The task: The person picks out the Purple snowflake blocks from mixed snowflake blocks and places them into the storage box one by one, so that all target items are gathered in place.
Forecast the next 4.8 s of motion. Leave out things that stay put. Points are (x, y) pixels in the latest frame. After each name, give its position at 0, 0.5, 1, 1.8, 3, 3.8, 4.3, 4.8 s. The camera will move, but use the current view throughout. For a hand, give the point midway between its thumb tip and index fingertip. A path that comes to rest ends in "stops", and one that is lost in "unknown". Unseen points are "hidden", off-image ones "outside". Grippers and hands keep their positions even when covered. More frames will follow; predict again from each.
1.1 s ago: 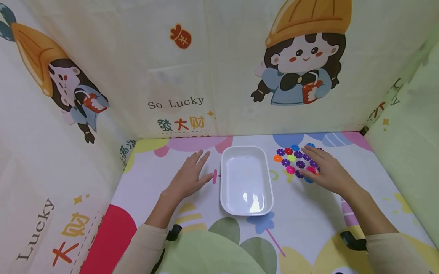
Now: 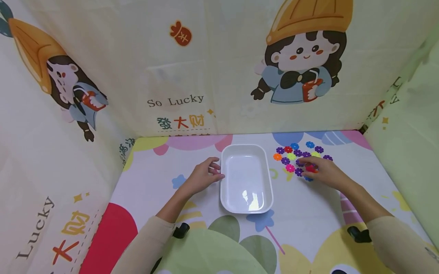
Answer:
purple snowflake block: (299, 172) (299, 172) (299, 172) (299, 172) (300, 172) (285, 169) (265, 171) (247, 178)
right hand: (301, 169) (301, 169) (300, 172) (301, 173) (303, 174) (287, 169) (265, 172) (246, 179)

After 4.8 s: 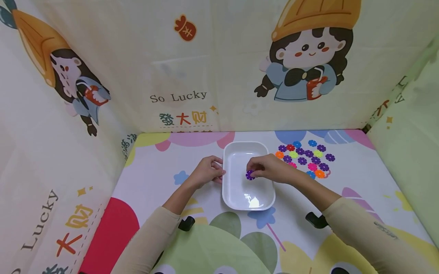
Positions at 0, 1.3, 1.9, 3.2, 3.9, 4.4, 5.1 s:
purple snowflake block: (250, 175) (236, 194) (237, 196) stops
right hand: (249, 176) (234, 195) (234, 196) (238, 194) (269, 174) (287, 163) (287, 159)

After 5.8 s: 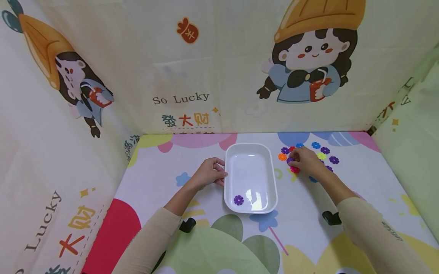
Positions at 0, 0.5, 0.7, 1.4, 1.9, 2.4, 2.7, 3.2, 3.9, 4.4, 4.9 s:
purple snowflake block: (290, 161) (291, 161) (291, 160) (287, 158) (270, 165) (251, 173) (245, 178) (239, 184) (238, 187) stops
right hand: (291, 162) (291, 161) (292, 161) (288, 158) (270, 165) (250, 175) (243, 179) (238, 186) (236, 189) stops

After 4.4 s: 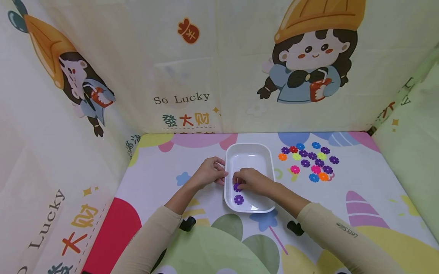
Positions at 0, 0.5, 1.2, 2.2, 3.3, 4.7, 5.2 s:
right hand: (236, 189) (235, 189) (237, 187) (278, 156) (306, 163) stops

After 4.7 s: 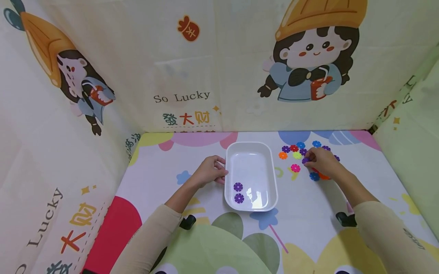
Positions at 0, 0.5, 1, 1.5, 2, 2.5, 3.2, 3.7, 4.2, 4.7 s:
purple snowflake block: (306, 161) (305, 160) (305, 160) (290, 157) (262, 160) (245, 168) (238, 175) stops
right hand: (307, 163) (307, 163) (306, 161) (290, 157) (262, 160) (243, 169) (236, 175) (236, 176) (236, 176) (239, 174)

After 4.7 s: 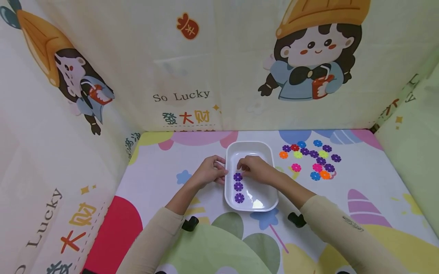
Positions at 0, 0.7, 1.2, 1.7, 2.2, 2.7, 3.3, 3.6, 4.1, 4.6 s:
right hand: (239, 173) (267, 165) (303, 167) (328, 167) (335, 166) stops

